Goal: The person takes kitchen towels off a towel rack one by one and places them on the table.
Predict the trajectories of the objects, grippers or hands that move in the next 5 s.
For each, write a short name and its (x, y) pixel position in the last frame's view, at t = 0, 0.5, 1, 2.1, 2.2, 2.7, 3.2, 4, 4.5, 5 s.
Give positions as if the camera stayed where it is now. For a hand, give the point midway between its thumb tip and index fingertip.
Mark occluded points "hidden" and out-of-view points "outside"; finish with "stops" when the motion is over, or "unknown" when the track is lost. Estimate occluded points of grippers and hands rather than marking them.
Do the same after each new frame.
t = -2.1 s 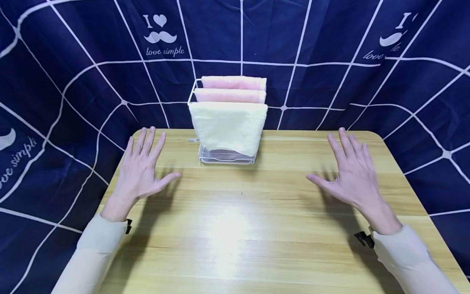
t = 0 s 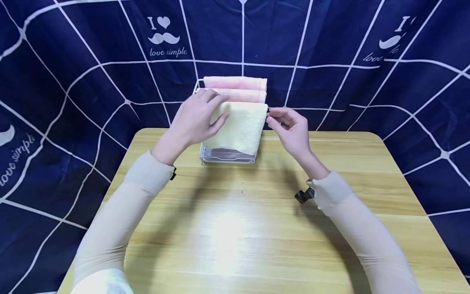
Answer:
pale yellow towel: (231, 127) (231, 127) (231, 128) (231, 127) (231, 126) (230, 122) (228, 116) (214, 101) (196, 95) (181, 95)
left hand: (235, 105) (237, 106) (238, 106) (239, 105) (239, 104) (236, 99) (231, 91) (213, 74) (187, 66) (164, 63)

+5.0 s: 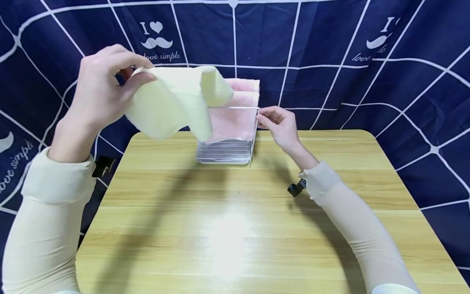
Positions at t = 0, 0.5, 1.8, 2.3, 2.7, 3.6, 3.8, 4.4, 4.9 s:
pale yellow towel: (175, 100) (161, 126) (149, 172) (150, 180) (150, 177) (161, 165) (162, 162) (169, 157) (172, 156)
left hand: (157, 69) (131, 84) (137, 150) (143, 159) (143, 161) (158, 147) (162, 143) (172, 139) (175, 140)

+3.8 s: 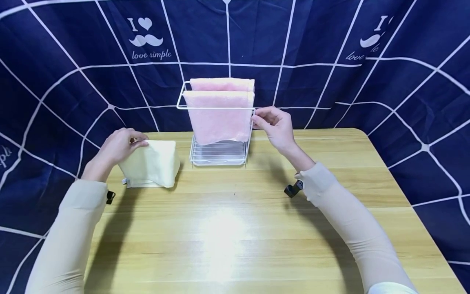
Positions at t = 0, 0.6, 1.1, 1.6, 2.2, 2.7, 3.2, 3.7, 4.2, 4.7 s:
pale yellow towel: (150, 163) (160, 155) (163, 153) (162, 162) stops
left hand: (154, 142) (165, 138) (168, 139) (161, 136) (163, 142) (168, 133) (175, 106) (201, 89) (222, 88) (227, 91)

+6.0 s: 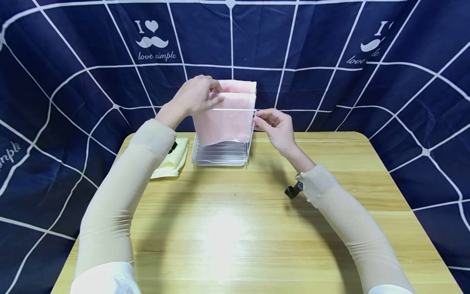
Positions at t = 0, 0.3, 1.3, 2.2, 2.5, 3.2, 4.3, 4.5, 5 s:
pink towel: (222, 118) (222, 117) (218, 112) (216, 105) (213, 102) (203, 94) (165, 139) (166, 145) (166, 168)
left hand: (228, 94) (227, 93) (223, 87) (211, 82) (205, 81) (183, 83) (152, 108) (155, 123) (160, 151)

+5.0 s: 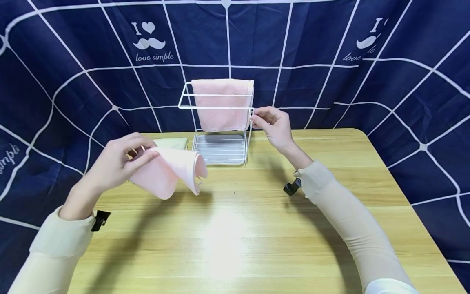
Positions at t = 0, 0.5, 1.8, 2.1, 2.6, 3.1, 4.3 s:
pink towel: hidden (158, 188) (153, 207) (155, 204) (156, 203) (154, 202) (159, 204)
left hand: (161, 154) (152, 177) (142, 199) (149, 191) (159, 184) (160, 180) (152, 162)

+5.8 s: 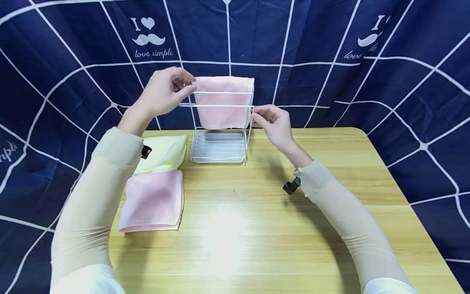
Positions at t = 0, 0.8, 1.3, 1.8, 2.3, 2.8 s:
left hand: (200, 83) (227, 75) (231, 78) (226, 80) (226, 79) (224, 67)

